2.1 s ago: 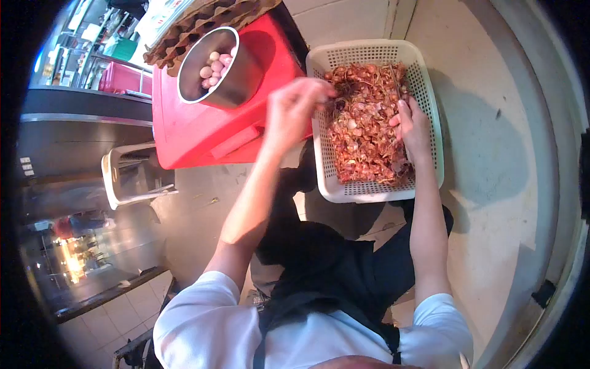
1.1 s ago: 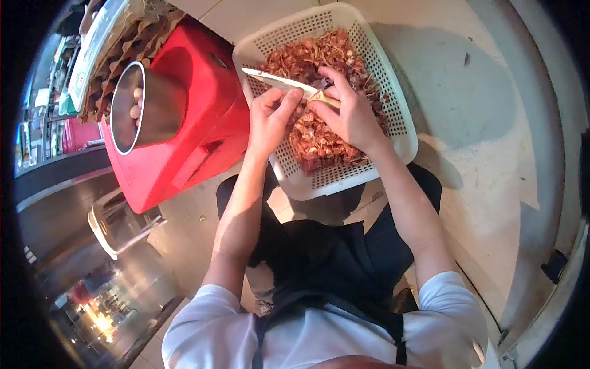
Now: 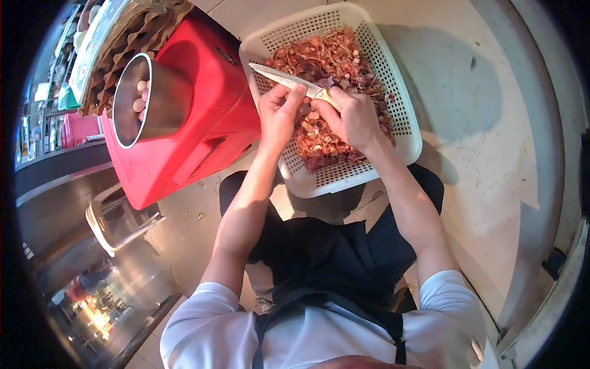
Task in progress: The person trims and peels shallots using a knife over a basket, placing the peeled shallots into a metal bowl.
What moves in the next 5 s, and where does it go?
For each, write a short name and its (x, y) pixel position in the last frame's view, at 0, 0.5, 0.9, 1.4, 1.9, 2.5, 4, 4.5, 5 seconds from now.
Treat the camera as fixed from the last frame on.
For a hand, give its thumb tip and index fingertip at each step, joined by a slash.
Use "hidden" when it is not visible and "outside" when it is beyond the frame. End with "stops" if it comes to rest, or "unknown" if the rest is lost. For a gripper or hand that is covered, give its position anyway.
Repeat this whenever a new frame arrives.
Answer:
paring knife with pale handle: (298, 83) (306, 81) (303, 79) (311, 75) (330, 60) (331, 62) (312, 77) (353, 70) (351, 67)
left hand: (301, 85)/(305, 94) (306, 83)/(311, 90) (305, 83)/(309, 71) (305, 82)/(315, 77) (305, 86)/(311, 80) (310, 89)/(314, 85) (298, 78)/(306, 65) (326, 141)/(332, 125) (316, 120)/(320, 109)
right hand: (315, 105)/(329, 100) (322, 95)/(334, 73) (324, 96)/(326, 74) (327, 91)/(331, 72) (343, 80)/(344, 61) (343, 80)/(348, 58) (328, 96)/(333, 70) (351, 80)/(364, 78) (355, 77)/(359, 80)

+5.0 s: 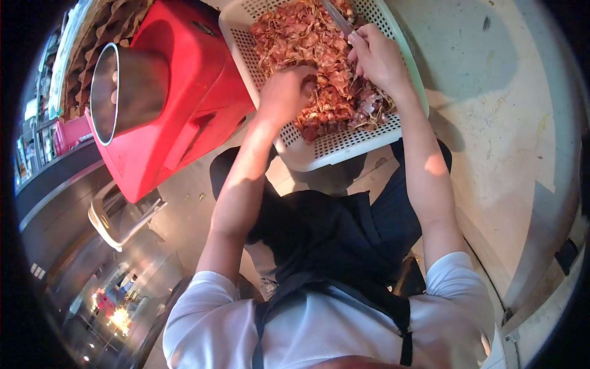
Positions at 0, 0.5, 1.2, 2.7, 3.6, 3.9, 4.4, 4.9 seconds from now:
paring knife with pale handle: (345, 26) (349, 27) (367, 29) (330, 33) (303, 41) (301, 41) (314, 44) (302, 48)
small shallot: hidden hidden hidden (306, 59) (297, 49) (297, 48) (305, 46) (289, 46)
left hand: (309, 86)/(313, 73) (318, 106)/(321, 85) (326, 102)/(328, 98) (318, 63)/(315, 54) (287, 43)/(292, 37) (286, 43)/(292, 38) (296, 45)/(298, 37) (278, 42)/(287, 38)
right hand: (351, 36)/(356, 40) (355, 27)/(350, 38) (362, 22)/(358, 26) (324, 44)/(328, 48) (310, 53)/(314, 40) (309, 54)/(309, 45) (316, 51)/(309, 48) (309, 58)/(306, 43)

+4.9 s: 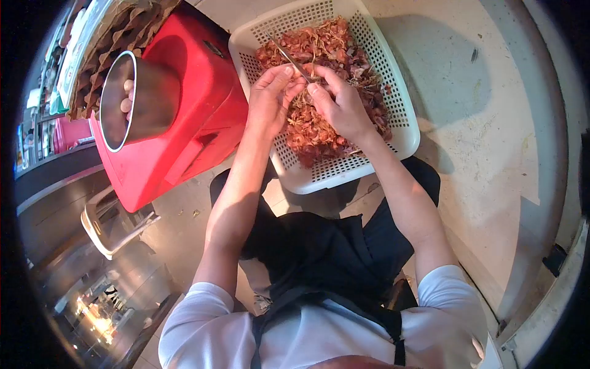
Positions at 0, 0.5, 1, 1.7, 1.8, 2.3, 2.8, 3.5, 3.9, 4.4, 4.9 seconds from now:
paring knife with pale handle: (306, 77) (302, 77) (303, 78) (307, 77) (307, 77) (312, 68) (330, 78) (310, 74) (305, 76) (305, 76) (310, 74)
small shallot: (294, 75) (288, 72) (290, 75) (295, 75) (295, 75) (311, 79) (298, 73) (301, 76) (297, 78) (297, 79) (303, 78)
left hand: (285, 71)/(293, 68) (278, 68)/(286, 64) (280, 69)/(286, 65) (286, 71)/(292, 66) (285, 71)/(291, 66) (301, 78)/(307, 71) (291, 73)/(298, 65) (297, 74)/(299, 65) (293, 73)/(298, 64) (293, 75)/(295, 65) (299, 77)/(301, 67)
right hand: (312, 88)/(310, 73) (311, 92)/(309, 76) (312, 91)/(311, 74) (316, 89)/(315, 74) (315, 89)/(314, 75) (322, 82)/(318, 73) (328, 73)/(322, 69) (316, 88)/(319, 73) (311, 90)/(315, 71) (311, 88)/(313, 73) (315, 85)/(316, 73)

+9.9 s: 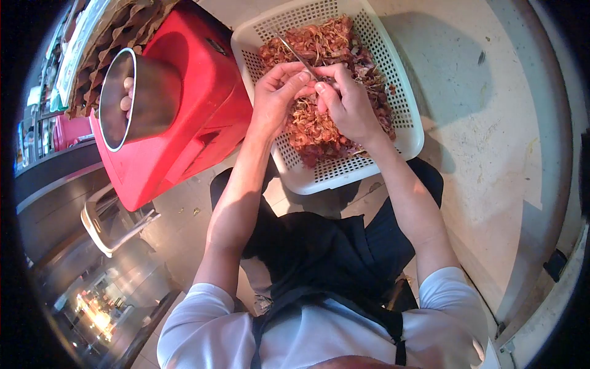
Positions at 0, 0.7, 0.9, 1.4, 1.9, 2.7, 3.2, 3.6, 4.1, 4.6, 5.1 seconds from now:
paring knife with pale handle: (313, 74) (326, 63) (314, 73) (315, 72) (317, 72) (323, 66) (322, 67) (323, 65) (314, 74) stops
right hand: (320, 86)/(319, 75) (330, 77)/(327, 71) (322, 85)/(320, 75) (321, 83)/(318, 75) (323, 82)/(319, 76) (328, 77)/(323, 73) (326, 79)/(322, 73) (328, 77)/(324, 72) (321, 84)/(318, 73) (323, 80)/(319, 75) (323, 85)/(318, 74)

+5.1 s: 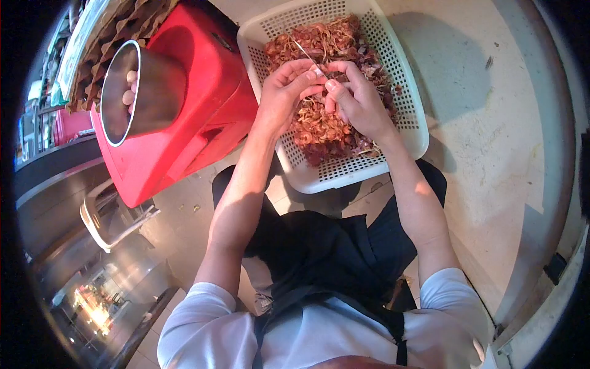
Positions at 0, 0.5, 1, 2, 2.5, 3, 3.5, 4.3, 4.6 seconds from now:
paring knife with pale handle: (324, 74) (332, 67) (334, 65) (332, 67) (320, 74) (321, 75) (322, 74) (328, 69) (316, 79)

